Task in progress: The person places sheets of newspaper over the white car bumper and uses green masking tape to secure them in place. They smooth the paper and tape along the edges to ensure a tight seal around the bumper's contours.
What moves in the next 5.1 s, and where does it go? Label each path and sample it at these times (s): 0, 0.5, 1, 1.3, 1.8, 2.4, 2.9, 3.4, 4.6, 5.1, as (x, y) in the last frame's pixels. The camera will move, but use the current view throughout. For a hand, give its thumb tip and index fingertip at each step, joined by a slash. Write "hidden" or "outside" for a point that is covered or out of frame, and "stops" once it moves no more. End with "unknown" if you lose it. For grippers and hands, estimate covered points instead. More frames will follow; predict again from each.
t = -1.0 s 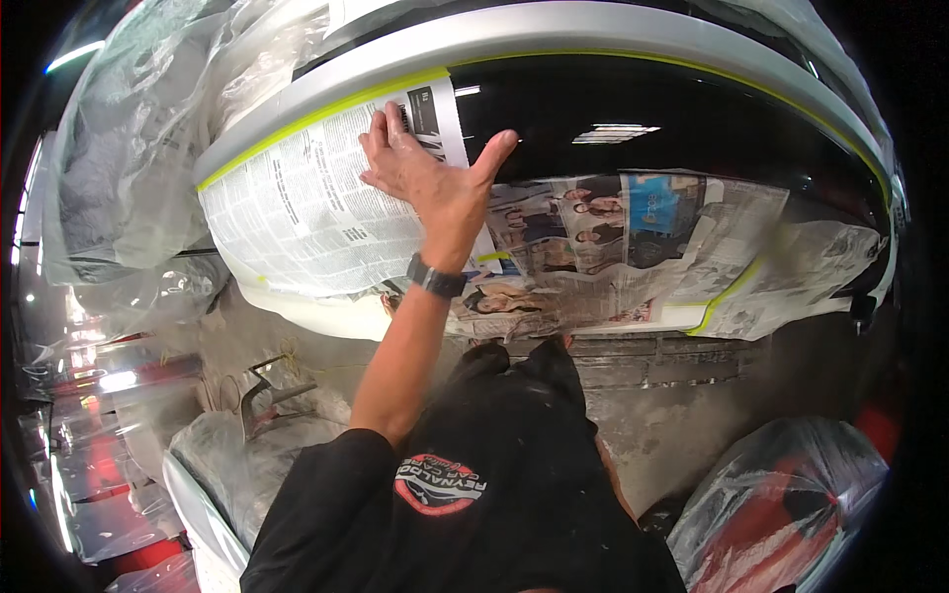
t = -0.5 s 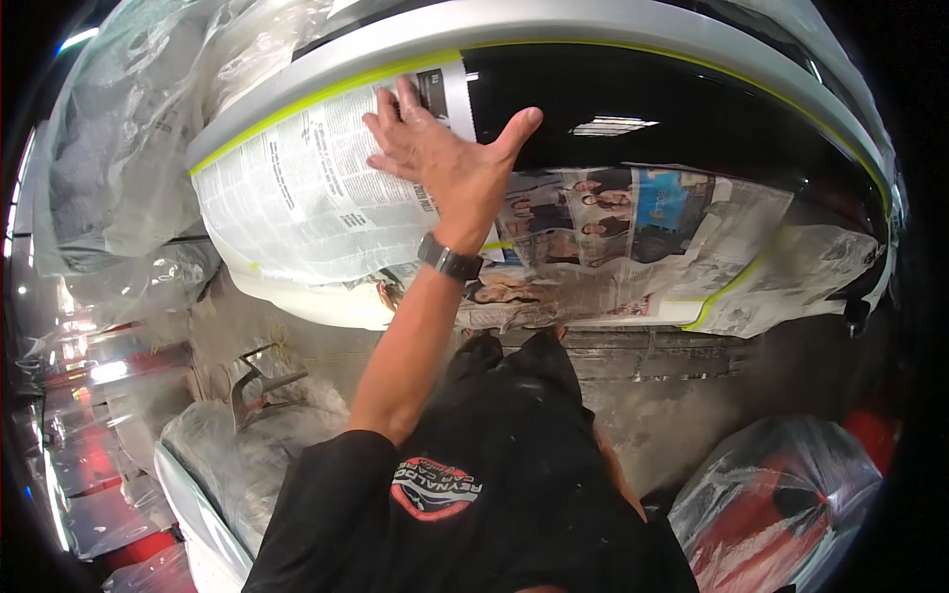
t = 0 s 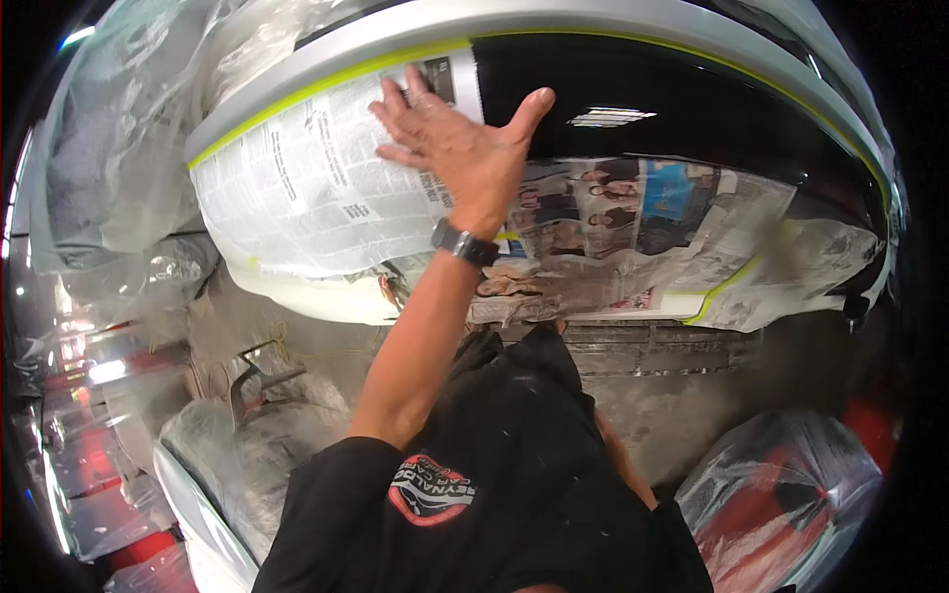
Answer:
roll of green masking tape: hidden hidden hidden hidden hidden hidden (581, 361) (413, 339) (408, 334) (410, 329)
left hand: (544, 113)/(407, 78) (541, 96)/(416, 68) (503, 79)/(406, 74) (499, 143)/(494, 128) (713, 179)/(701, 45) (589, 382)/(614, 316) (456, 371)/(468, 357) (399, 330)/(413, 337) (399, 323)/(408, 335) (398, 321)/(410, 326)

